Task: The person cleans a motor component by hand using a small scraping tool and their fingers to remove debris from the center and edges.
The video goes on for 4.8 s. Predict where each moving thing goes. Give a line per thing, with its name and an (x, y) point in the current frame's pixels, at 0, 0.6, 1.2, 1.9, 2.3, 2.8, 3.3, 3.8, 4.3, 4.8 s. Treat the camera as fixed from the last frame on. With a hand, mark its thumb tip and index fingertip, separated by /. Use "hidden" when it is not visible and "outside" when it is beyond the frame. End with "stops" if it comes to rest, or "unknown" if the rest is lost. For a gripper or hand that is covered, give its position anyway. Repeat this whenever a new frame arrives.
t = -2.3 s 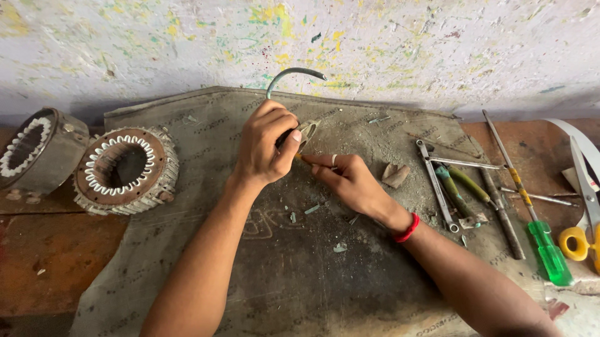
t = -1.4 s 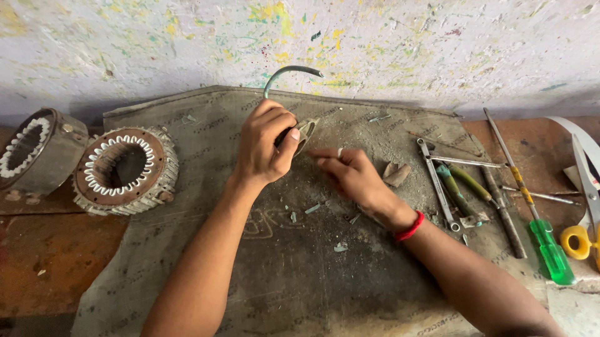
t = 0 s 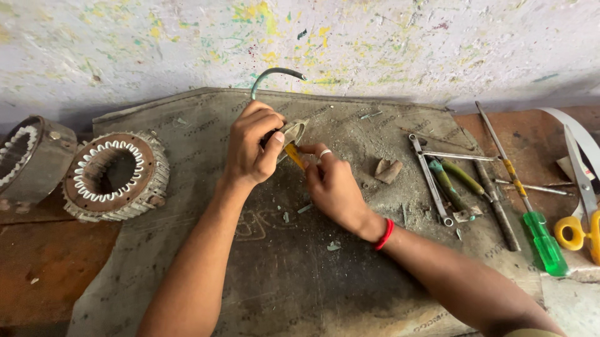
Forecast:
left hand: (282, 132)/(282, 131) (285, 133)/(282, 130) (284, 135)/(281, 130) (282, 134)/(280, 129) (283, 136)/(280, 132) (283, 135)/(282, 132) (283, 132)/(280, 129) (280, 131)/(278, 129) (277, 125)/(275, 124) (275, 122)/(273, 124)
right hand: (309, 163)/(302, 151) (309, 163)/(301, 153) (307, 164)/(299, 154) (306, 170)/(301, 156) (302, 177)/(292, 154) (307, 172)/(293, 152) (305, 170)/(297, 147) (308, 165)/(292, 144) (307, 163)/(295, 145) (309, 160)/(296, 140)

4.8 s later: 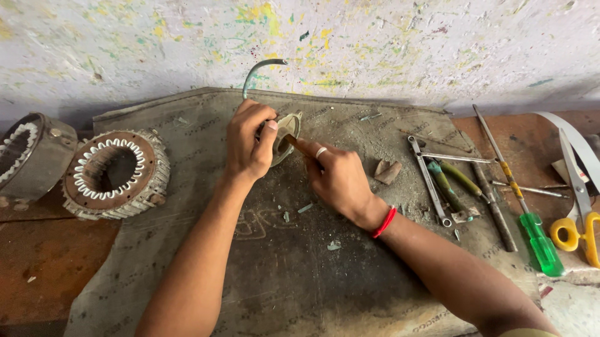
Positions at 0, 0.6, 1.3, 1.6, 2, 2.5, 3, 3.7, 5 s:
small yellow scraping blade: (296, 145) (292, 142) (291, 141) (298, 145) (298, 146) (300, 148) (297, 154) (305, 135) (301, 141)
left hand: (274, 121)/(273, 124) (274, 120)/(272, 123) (273, 120)/(270, 125) (276, 120)/(272, 123) (275, 120)/(272, 123) (277, 121)/(274, 123) (276, 123)/(277, 123) (284, 120)/(281, 103) (280, 131)/(283, 133)
right hand: (308, 160)/(295, 140) (305, 160)/(294, 140) (305, 157)/(292, 139) (307, 160)/(296, 138) (304, 161)/(300, 140) (306, 162)/(301, 140) (300, 164)/(297, 144) (318, 151)/(306, 133) (312, 159)/(305, 138)

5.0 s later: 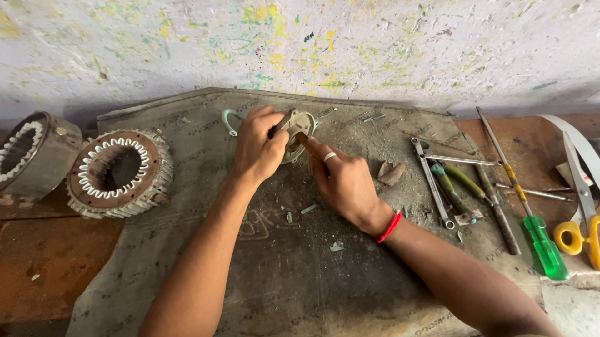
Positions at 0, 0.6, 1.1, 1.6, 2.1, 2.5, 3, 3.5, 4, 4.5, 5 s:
round metal motor end cover with green cable: (294, 132) (294, 132) (294, 131) (305, 122) (288, 126) (293, 129) (300, 126) (301, 129) stops
small yellow scraping blade: (305, 141) (305, 141) (306, 152) (316, 138) (310, 134) (305, 135) (311, 128) (314, 143) (315, 140) (314, 146) (319, 139)
left hand: (284, 131)/(286, 134) (284, 131)/(286, 134) (284, 131)/(286, 131) (301, 126)/(299, 112) (275, 116)/(276, 102) (283, 111)/(283, 120) (286, 113)/(284, 125) (290, 118)/(287, 129) (293, 120)/(288, 130) stops
right hand: (316, 159)/(309, 138) (314, 162)/(309, 138) (312, 165)/(310, 143) (322, 153)/(316, 130) (320, 149)/(309, 126) (319, 151)/(307, 128) (324, 148)/(313, 124) (319, 153)/(316, 132) (323, 152)/(318, 133) (324, 155)/(316, 133) (327, 154)/(322, 136)

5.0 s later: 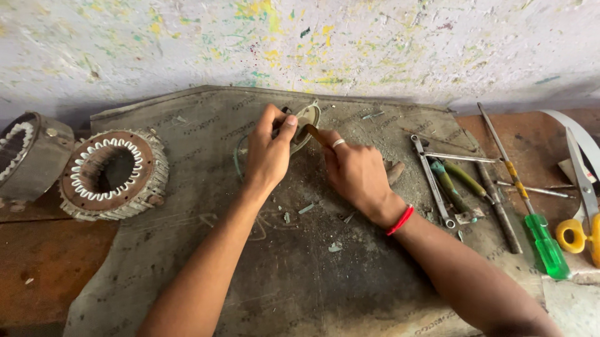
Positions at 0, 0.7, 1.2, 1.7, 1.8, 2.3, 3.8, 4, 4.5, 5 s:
round metal motor end cover with green cable: (301, 127) (302, 128) (302, 125) (288, 123) stops
small yellow scraping blade: (318, 137) (316, 135) (312, 131) (305, 135) (304, 135) (304, 139) (302, 140) (295, 150) (299, 140) (299, 143)
left hand: (294, 116)/(289, 127) (295, 119)/(291, 130) (295, 117)/(290, 129) (295, 114)/(279, 126) (295, 113)/(278, 124) (293, 113)/(275, 126) stops
right hand: (326, 152)/(321, 133) (328, 153)/(323, 133) (326, 152)/(321, 134) (322, 151)/(311, 130) (323, 150)/(307, 129) (312, 156)/(310, 137) (308, 158)/(307, 138) (300, 160)/(301, 140) (305, 157)/(307, 134) (302, 157)/(304, 135)

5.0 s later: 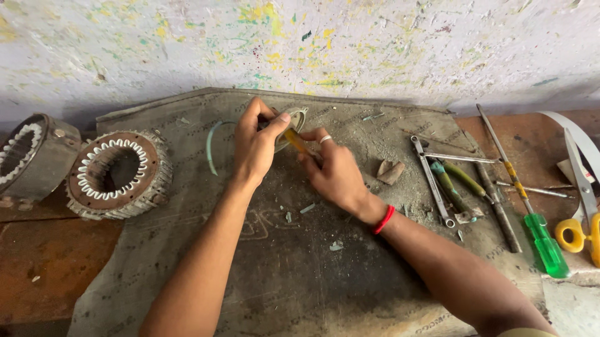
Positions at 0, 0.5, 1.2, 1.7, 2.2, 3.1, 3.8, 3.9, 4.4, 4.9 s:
small yellow scraping blade: (299, 144) (295, 151) (302, 147) (307, 146) (330, 131) (309, 147) (302, 150) (301, 152) (294, 158) (296, 154)
left hand: (287, 115)/(273, 125) (287, 116)/(274, 123) (274, 119)/(267, 124) (280, 116)/(274, 110) (288, 131)/(290, 126) (284, 115)/(278, 116) (294, 118)/(292, 108) stops
right hand: (302, 158)/(304, 136) (300, 159)/(301, 136) (306, 159)/(306, 137) (316, 158)/(314, 135) (336, 143)/(339, 121) (322, 162)/(316, 136) (313, 164)/(302, 143) (310, 168)/(303, 145) (297, 177)/(296, 154) (305, 170)/(297, 149)

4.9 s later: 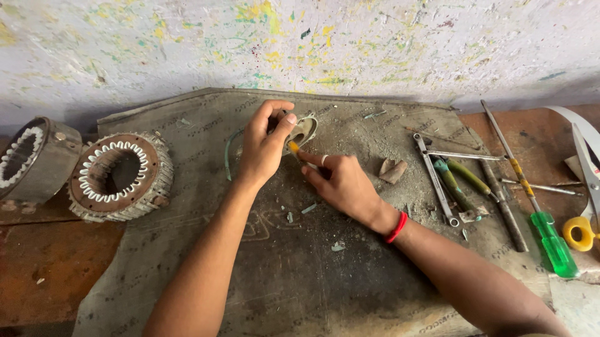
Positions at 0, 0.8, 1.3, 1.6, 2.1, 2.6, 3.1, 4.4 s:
left hand: (294, 117)/(294, 107) (297, 120)/(298, 111) (299, 120)/(300, 109) (300, 120)/(301, 108) (302, 122)/(303, 111) (301, 120)/(303, 110) (298, 119)/(303, 112) (295, 118)/(303, 115)
right hand: (308, 170)/(300, 149) (311, 162)/(304, 147) (313, 167)/(307, 149) (317, 166)/(309, 142) (318, 166)/(308, 146) (319, 164)/(305, 142) (316, 166)/(305, 145) (311, 163)/(303, 150)

